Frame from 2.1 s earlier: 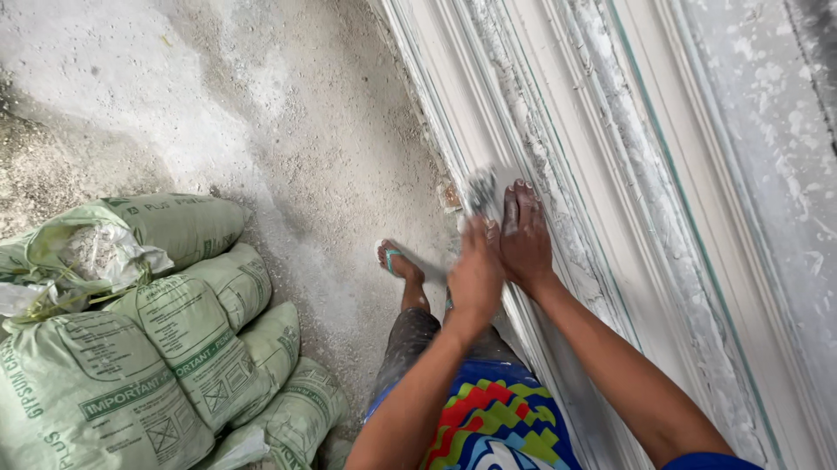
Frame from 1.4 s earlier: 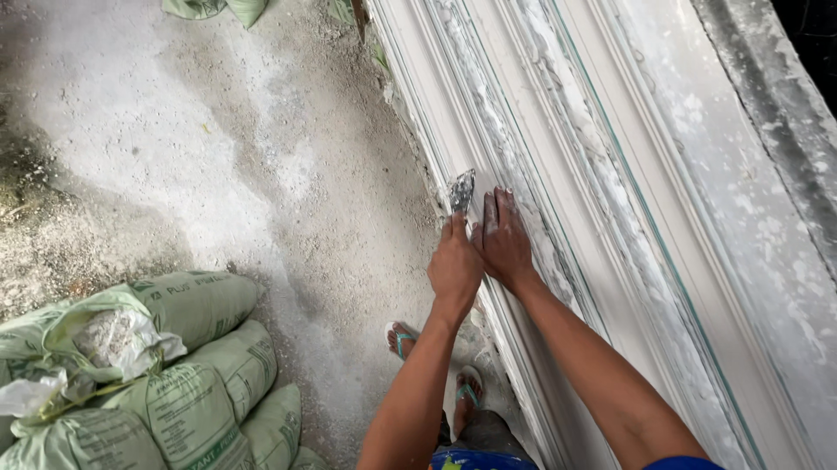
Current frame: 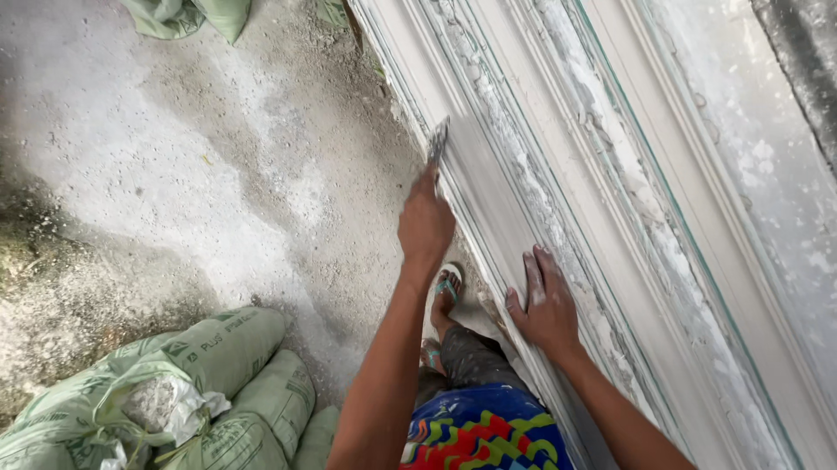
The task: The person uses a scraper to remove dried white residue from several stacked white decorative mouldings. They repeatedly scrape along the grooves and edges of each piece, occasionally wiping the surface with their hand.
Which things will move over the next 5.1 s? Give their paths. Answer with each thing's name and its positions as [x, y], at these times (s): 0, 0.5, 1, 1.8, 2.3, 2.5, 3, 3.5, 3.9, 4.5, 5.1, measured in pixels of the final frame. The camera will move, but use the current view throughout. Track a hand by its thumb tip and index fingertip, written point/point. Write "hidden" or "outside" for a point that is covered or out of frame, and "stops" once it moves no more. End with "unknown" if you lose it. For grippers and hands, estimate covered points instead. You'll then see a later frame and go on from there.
metal scraper with purple handle: [435, 153] [425, 123] [381, 43] [364, 1] outside outside [313, 77] outside outside outside outside
left hand: [435, 211]/[433, 176] [427, 177]/[422, 145] [389, 96]/[380, 66] [367, 56]/[363, 29] [342, 10]/outside outside [321, 107]/[312, 101] outside outside outside outside
right hand: [513, 297]/[526, 261] [512, 297]/[527, 262] [418, 74]/[424, 35] [398, 46]/[404, 10] [396, 51]/[407, 13] [392, 39]/[404, 5] [408, 33]/[409, 10] outside outside outside outside

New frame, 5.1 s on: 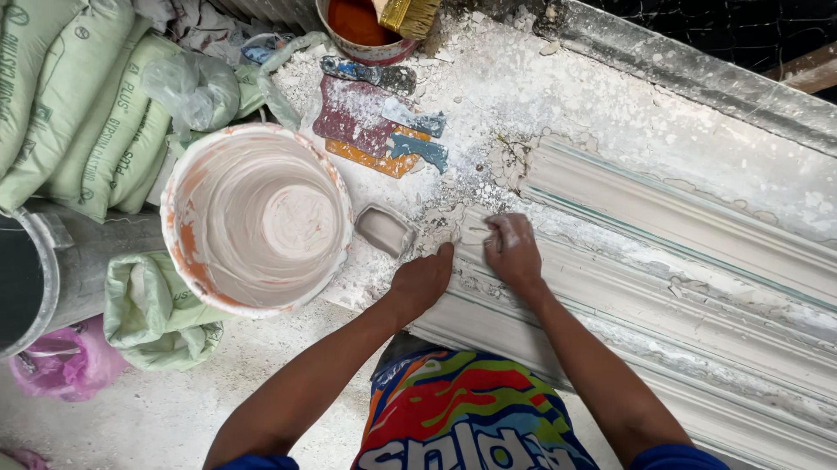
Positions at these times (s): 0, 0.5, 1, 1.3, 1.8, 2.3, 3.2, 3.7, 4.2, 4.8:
metal scraper with purple handle: [449, 245] [429, 246] [427, 263] [427, 237] [473, 227] [515, 214] [566, 245] [568, 250] [575, 248] [575, 262]
left hand: [436, 280]/[442, 261] [441, 255]/[430, 267] [456, 250]/[452, 240] [457, 239]/[450, 234] [464, 236]/[459, 236] [519, 226]/[513, 230] [525, 265]/[532, 259] [534, 264]/[535, 261] [560, 264]/[555, 243] [545, 265]/[571, 259]
right hand: [495, 245]/[490, 233] [482, 240]/[489, 235] [483, 233]/[492, 241] [482, 231]/[493, 242] [487, 235]/[495, 240] [555, 282]/[552, 252] [587, 263]/[577, 254] [585, 270]/[584, 264] [597, 282]/[592, 252] [749, 375]/[786, 364]

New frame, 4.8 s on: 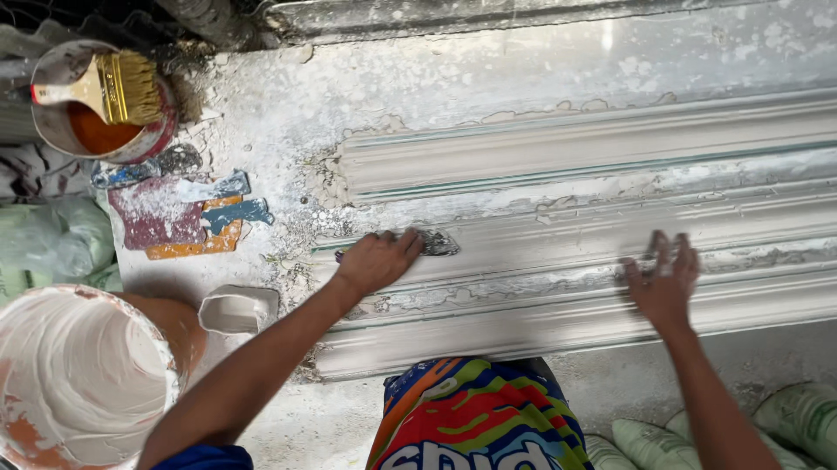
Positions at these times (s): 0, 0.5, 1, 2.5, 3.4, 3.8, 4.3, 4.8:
metal scraper with purple handle: [425, 244] [568, 229] [516, 229] outside outside outside outside outside
left hand: [397, 262]/[420, 243] [544, 233]/[551, 232] [498, 245]/[512, 232] outside outside outside outside outside
right hand: [631, 266]/[665, 236] [653, 273]/[680, 242] [658, 267]/[687, 239] outside outside outside outside outside

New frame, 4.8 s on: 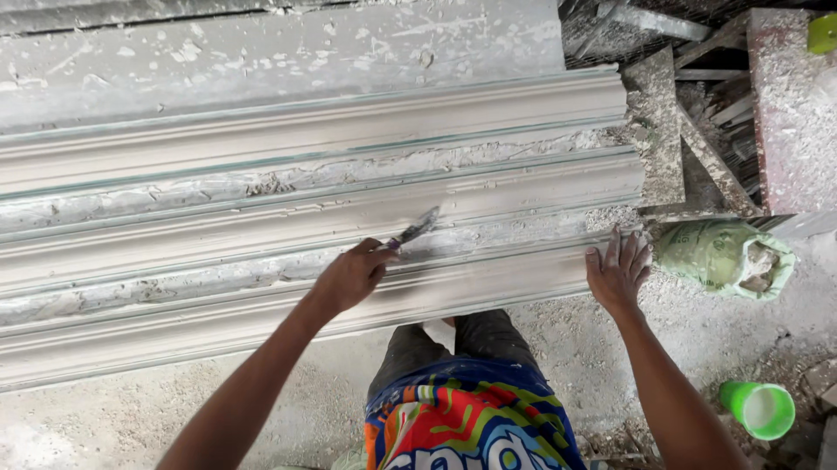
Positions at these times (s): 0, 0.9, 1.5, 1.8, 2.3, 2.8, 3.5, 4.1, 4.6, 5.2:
metal scraper with purple handle: [409, 232] [557, 212] [477, 253] [447, 241] [442, 232] [380, 244] [141, 281] outside outside outside
left hand: [384, 275]/[398, 265] [540, 253]/[546, 242] [501, 289]/[479, 270] [502, 258]/[463, 251] [508, 244]/[464, 240] [435, 257]/[400, 252] [199, 287]/[165, 283] outside outside outside
right hand: [592, 256]/[617, 236] [674, 239]/[665, 231] [641, 185]/[637, 163] [499, 211]/[479, 203] [477, 202]/[455, 202] [478, 202]/[457, 202] [258, 256]/[234, 257] [2, 298]/outside outside outside

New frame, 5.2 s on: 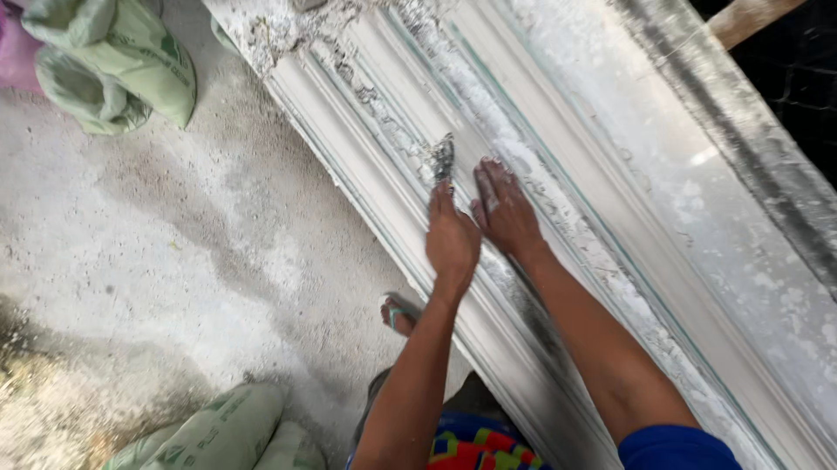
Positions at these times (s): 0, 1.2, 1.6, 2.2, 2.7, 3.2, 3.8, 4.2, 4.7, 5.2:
metal scraper with purple handle: [443, 167] [411, 121] [375, 71] [359, 54] [365, 98] [378, 50] [408, 1] [433, 19] [432, 37] [443, 33]
left hand: [460, 221]/[445, 189] [428, 173]/[411, 147] [393, 124]/[377, 95] [373, 95]/[356, 76] [359, 146]/[353, 122] [364, 81]/[364, 74] [387, 25]/[396, 17] [401, 47]/[419, 26] [396, 53]/[418, 39] [413, 51]/[426, 41]
right hand: [475, 209]/[479, 173] [474, 207]/[476, 169] [475, 207]/[478, 172] [476, 207]/[477, 170] [475, 209]/[477, 172] [469, 31]/[479, 58] outside/[466, 10] outside/[483, 22] [500, 21]/[505, 20] [501, 14]/[498, 13]

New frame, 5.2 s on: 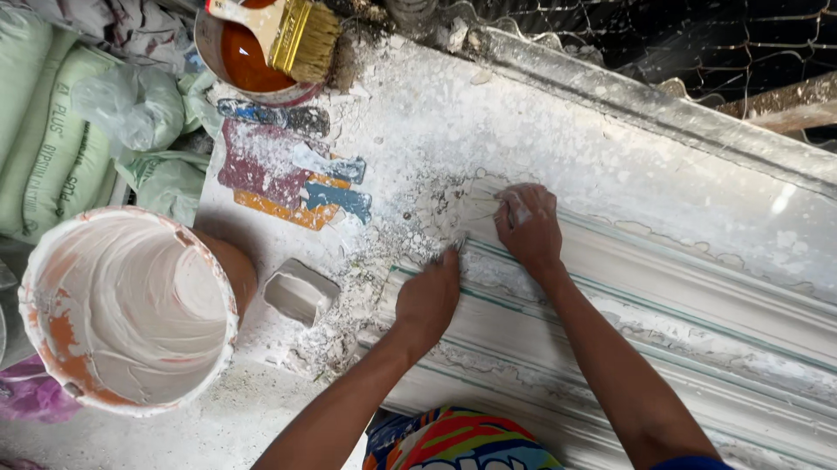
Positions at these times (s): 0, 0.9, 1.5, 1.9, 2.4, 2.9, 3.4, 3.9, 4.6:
metal scraper with purple handle: [456, 249] [443, 234] [453, 246] [461, 240] [435, 258] [456, 244] [464, 223] [453, 224] [453, 248]
left hand: [446, 293]/[446, 265] [456, 272]/[443, 246] [437, 284]/[441, 259] [445, 286]/[445, 255] [460, 249]/[456, 242] [446, 287]/[446, 258] [449, 263]/[449, 240] [434, 255]/[436, 226] [480, 224]/[475, 223]
right hand: [506, 211]/[500, 207] [503, 214]/[503, 209] [508, 214]/[504, 208] [506, 215]/[504, 210] [507, 215]/[504, 209] [506, 215]/[505, 210] [504, 216]/[504, 211] [492, 221]/[503, 227] [506, 221]/[503, 220]

